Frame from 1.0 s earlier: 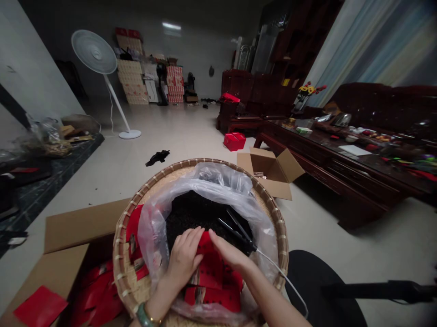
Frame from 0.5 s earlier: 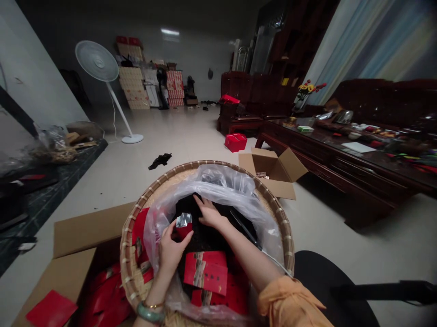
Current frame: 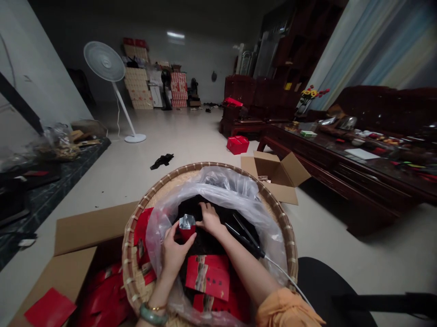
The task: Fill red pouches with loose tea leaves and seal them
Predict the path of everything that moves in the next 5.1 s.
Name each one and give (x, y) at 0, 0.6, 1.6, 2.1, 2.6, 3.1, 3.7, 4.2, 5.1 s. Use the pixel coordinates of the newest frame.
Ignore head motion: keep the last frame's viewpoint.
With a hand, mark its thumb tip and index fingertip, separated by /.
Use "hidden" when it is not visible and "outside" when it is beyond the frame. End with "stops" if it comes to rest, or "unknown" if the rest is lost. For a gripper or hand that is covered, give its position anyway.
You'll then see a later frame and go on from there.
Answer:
red tea pouch: (186, 229) (187, 232) (199, 228) (194, 233) (200, 240) (205, 242) (210, 248) stops
black corded heat sealer: (247, 236) (247, 236) (247, 236) (247, 236) (247, 236) (247, 236) (247, 236) (247, 236) (231, 229)
handful of dark tea leaves: hidden (212, 226) (205, 215) hidden hidden hidden hidden hidden hidden
left hand: (193, 231)/(180, 220) (193, 235)/(182, 222) (203, 231)/(195, 216) (199, 229)/(189, 216) (204, 240)/(197, 220) (204, 243)/(201, 236) (207, 230)/(207, 236) (217, 241)/(216, 236) (220, 244)/(217, 242)
right hand: (198, 223)/(198, 205) (210, 219)/(209, 215) (220, 202)/(204, 202) (214, 216)/(203, 214) (208, 238)/(203, 237) (217, 241)/(216, 227) (213, 226)/(214, 231) (212, 227)/(212, 232) (230, 234)/(224, 223)

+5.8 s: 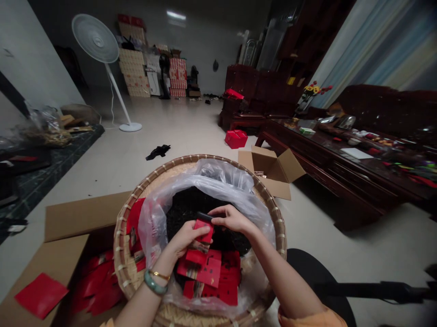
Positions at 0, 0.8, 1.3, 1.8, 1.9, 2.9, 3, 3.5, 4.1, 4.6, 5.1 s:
red tea pouch: (201, 240) (200, 241) (200, 241) (200, 241) (200, 241) (200, 242) (199, 241) (197, 236) (201, 243) (206, 232) (209, 234)
black corded heat sealer: (210, 220) (211, 220) (211, 220) (212, 220) (212, 220) (212, 221) (211, 219) (229, 223) (248, 242) stops
left hand: (210, 226)/(211, 227) (202, 211)/(209, 214) (203, 211)/(209, 214) (202, 212)/(209, 214) (202, 212)/(209, 214) (203, 213)/(209, 215) (206, 217)/(209, 216) (204, 218)/(203, 216) (207, 217)/(206, 226) (215, 231)/(214, 224) (215, 234)/(214, 228)
right hand: (211, 222)/(206, 217) (211, 223)/(205, 216) (211, 223)/(205, 217) (211, 224)/(204, 217) (211, 224)/(204, 217) (210, 224)/(204, 218) (210, 224)/(205, 217) (227, 225)/(225, 214) (208, 220)/(212, 226) (215, 215)/(217, 219) (217, 214)/(216, 220)

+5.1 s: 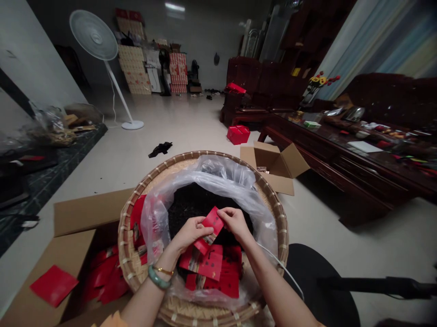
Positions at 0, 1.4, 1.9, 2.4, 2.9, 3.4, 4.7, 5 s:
red tea pouch: (203, 261) (208, 259) (205, 221) (204, 222) (203, 222) (201, 226) (202, 215) (189, 208)
black corded heat sealer: (247, 237) (247, 237) (247, 237) (247, 237) (247, 237) (247, 237) (247, 237) (226, 227)
left hand: (215, 229)/(215, 224) (199, 267)/(201, 260) (207, 210)/(206, 209) (206, 210)/(203, 209) (205, 210)/(203, 209) (205, 210)/(206, 216) (198, 222)/(202, 206) (193, 214)/(186, 200)
right hand: (217, 210)/(217, 216) (218, 219)/(215, 221) (215, 212)/(210, 201) (215, 214)/(208, 201) (213, 217)/(205, 207) (211, 217)/(208, 220) (217, 199)/(203, 212) (218, 214)/(220, 202)

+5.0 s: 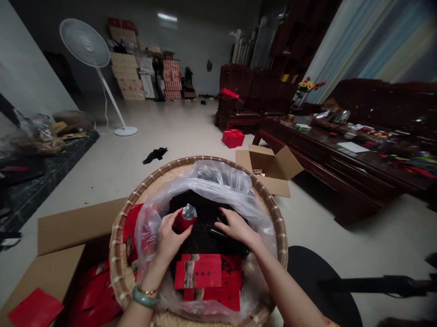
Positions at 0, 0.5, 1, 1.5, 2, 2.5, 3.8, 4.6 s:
red tea pouch: (186, 219) (185, 218) (187, 218) (187, 219) (187, 219) (189, 221) (192, 223) (194, 228)
black corded heat sealer: (224, 236) (221, 246) stops
handful of dark tea leaves: hidden hidden hidden hidden (211, 211) (212, 214) (195, 212) hidden
left hand: (190, 224)/(182, 209) (189, 222)/(181, 209) (190, 223)/(183, 209) (190, 223)/(184, 209) (190, 224)/(184, 210) (191, 226)/(187, 212) (196, 228)/(187, 213) (192, 218)/(194, 216)
right hand: (216, 222)/(217, 209) (215, 221)/(211, 200) (215, 222)/(210, 204) (214, 216)/(209, 203) (213, 204)/(208, 203) (218, 204)/(211, 203) (212, 194)/(194, 203) (204, 227)/(198, 229)

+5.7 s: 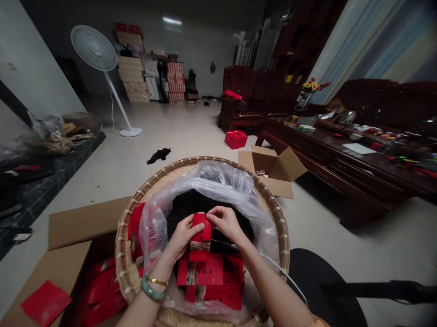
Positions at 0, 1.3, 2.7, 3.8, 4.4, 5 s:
black corded heat sealer: (224, 243) (224, 243) (224, 243) (224, 243) (221, 239) (225, 221)
left hand: (205, 225)/(204, 218) (205, 234)/(208, 222) (206, 233)/(207, 224) (200, 220)/(203, 219) (202, 224)/(201, 220) (208, 232)/(207, 228)
right hand: (206, 215)/(206, 219) (210, 222)/(209, 225) (209, 226)/(206, 225) (204, 219)/(203, 221) (215, 237)/(215, 219) (221, 229)/(220, 215)

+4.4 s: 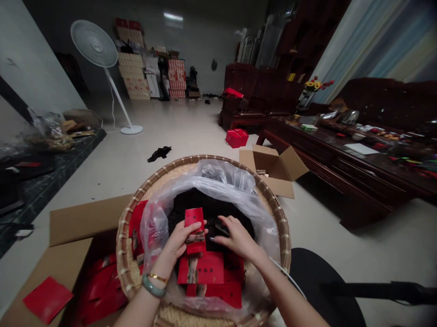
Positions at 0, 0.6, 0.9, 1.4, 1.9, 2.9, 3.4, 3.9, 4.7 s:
red tea pouch: (195, 231) (199, 234) (204, 243) (205, 242) (203, 240) (202, 240) (201, 243) (199, 238) (202, 235)
black corded heat sealer: (223, 238) (227, 220) (216, 222) (214, 220) (212, 217) (211, 218) (212, 221) (211, 219) (225, 242)
left hand: (203, 223)/(202, 219) (209, 231)/(208, 226) (216, 239)/(214, 234) (205, 214)/(210, 215) (203, 210)/(209, 213) (203, 210)/(208, 212) (203, 212)/(207, 215) (210, 233)/(209, 226) (207, 216)/(206, 219)
right hand: (216, 236)/(216, 217) (222, 228)/(221, 214) (211, 229)/(208, 219) (210, 227)/(206, 218) (208, 223)/(204, 214) (208, 225)/(208, 213) (209, 223)/(209, 221) (210, 221)/(209, 223) (208, 219)/(209, 219)

